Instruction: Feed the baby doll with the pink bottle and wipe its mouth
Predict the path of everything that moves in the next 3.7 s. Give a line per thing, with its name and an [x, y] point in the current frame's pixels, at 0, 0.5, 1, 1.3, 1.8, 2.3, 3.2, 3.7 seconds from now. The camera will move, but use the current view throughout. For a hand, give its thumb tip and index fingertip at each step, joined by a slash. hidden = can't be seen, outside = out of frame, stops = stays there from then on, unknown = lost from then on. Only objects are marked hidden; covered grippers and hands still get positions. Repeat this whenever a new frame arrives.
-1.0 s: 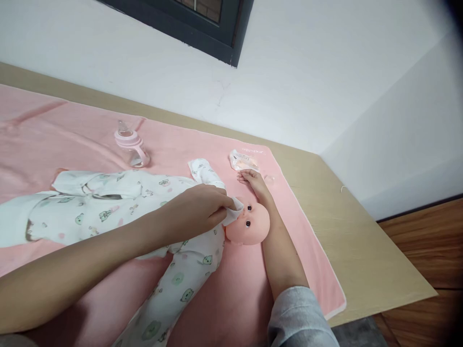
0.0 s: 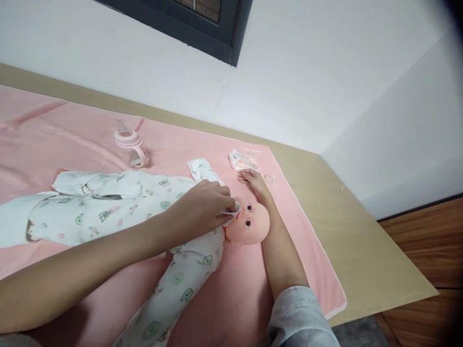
white folded wipe: [234, 211] [233, 207] [234, 204] [235, 201] [237, 199] [241, 204] [238, 201] [232, 199]
left hand: [228, 212]/[229, 219] [226, 207]/[229, 213] [227, 203]/[233, 208] [226, 200]/[234, 208] [221, 201]/[234, 208] [219, 205]/[238, 214] [219, 203]/[236, 212] [231, 202]/[231, 210]

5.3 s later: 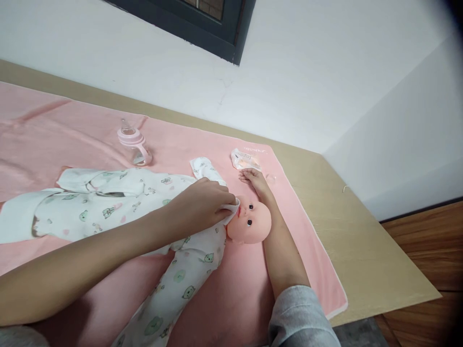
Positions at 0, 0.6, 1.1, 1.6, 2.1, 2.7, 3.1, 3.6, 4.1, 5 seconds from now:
white folded wipe: [233, 209] [234, 206] [236, 200] [238, 198] [242, 204] [240, 200] [225, 172] [210, 157] [229, 166] [249, 152]
left hand: [225, 207]/[225, 215] [227, 203]/[226, 211] [230, 201]/[235, 206] [222, 199]/[236, 207] [221, 205]/[242, 214] [223, 202]/[240, 209] [207, 177]/[227, 180] [200, 161]/[213, 164] [194, 145]/[201, 146] [134, 146]/[117, 116]
right hand: [243, 172]/[242, 172] [243, 172]/[242, 172] [243, 172]/[242, 172] [243, 172]/[242, 172] [243, 172]/[242, 172] [243, 172]/[242, 172] [251, 160]/[249, 159] [222, 176]/[209, 179] [241, 160]/[233, 160] [255, 155]/[255, 148]

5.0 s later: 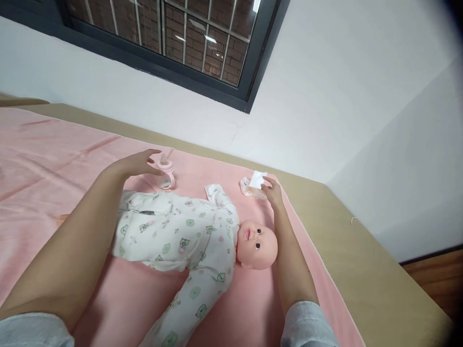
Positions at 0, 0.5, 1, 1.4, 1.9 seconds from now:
pink baby bottle: [163, 170] [166, 172] [167, 172] [168, 166] [203, 165]
left hand: [167, 174]/[158, 151] [169, 176]/[167, 167] [174, 175]/[168, 168] [175, 170]/[170, 157] [205, 174]/[203, 150]
right hand: [263, 184]/[263, 177] [280, 196]/[276, 191] [273, 199]/[281, 197] [273, 205]/[283, 198] [278, 195]/[288, 191]

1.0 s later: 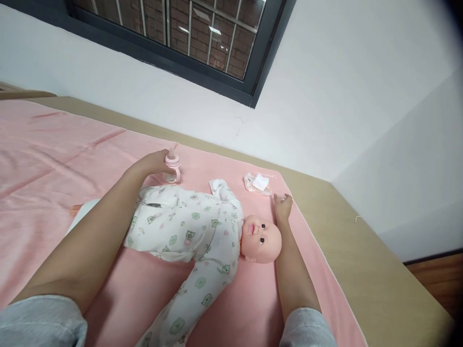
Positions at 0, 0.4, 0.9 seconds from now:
pink baby bottle: [171, 166] [173, 159] [209, 159]
clear bottle cap: [280, 199] [281, 199] [288, 192]
left hand: [179, 169]/[173, 162] [180, 163]/[175, 151] [211, 168]/[208, 144]
right hand: [277, 195]/[285, 194] [276, 201]/[287, 194] [282, 191]/[292, 187]

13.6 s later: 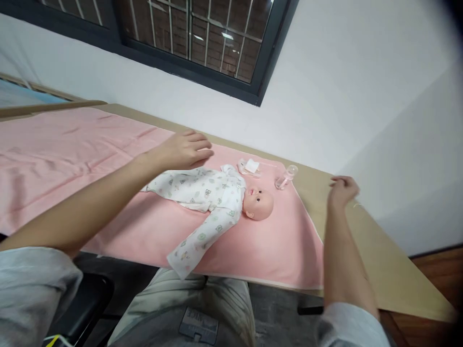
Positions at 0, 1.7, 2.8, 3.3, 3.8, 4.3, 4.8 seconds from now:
pink baby bottle: [285, 178] hidden hidden hidden [205, 152] [193, 154] [192, 157]
clear bottle cap: [292, 171] hidden hidden hidden hidden [285, 190] [284, 190]

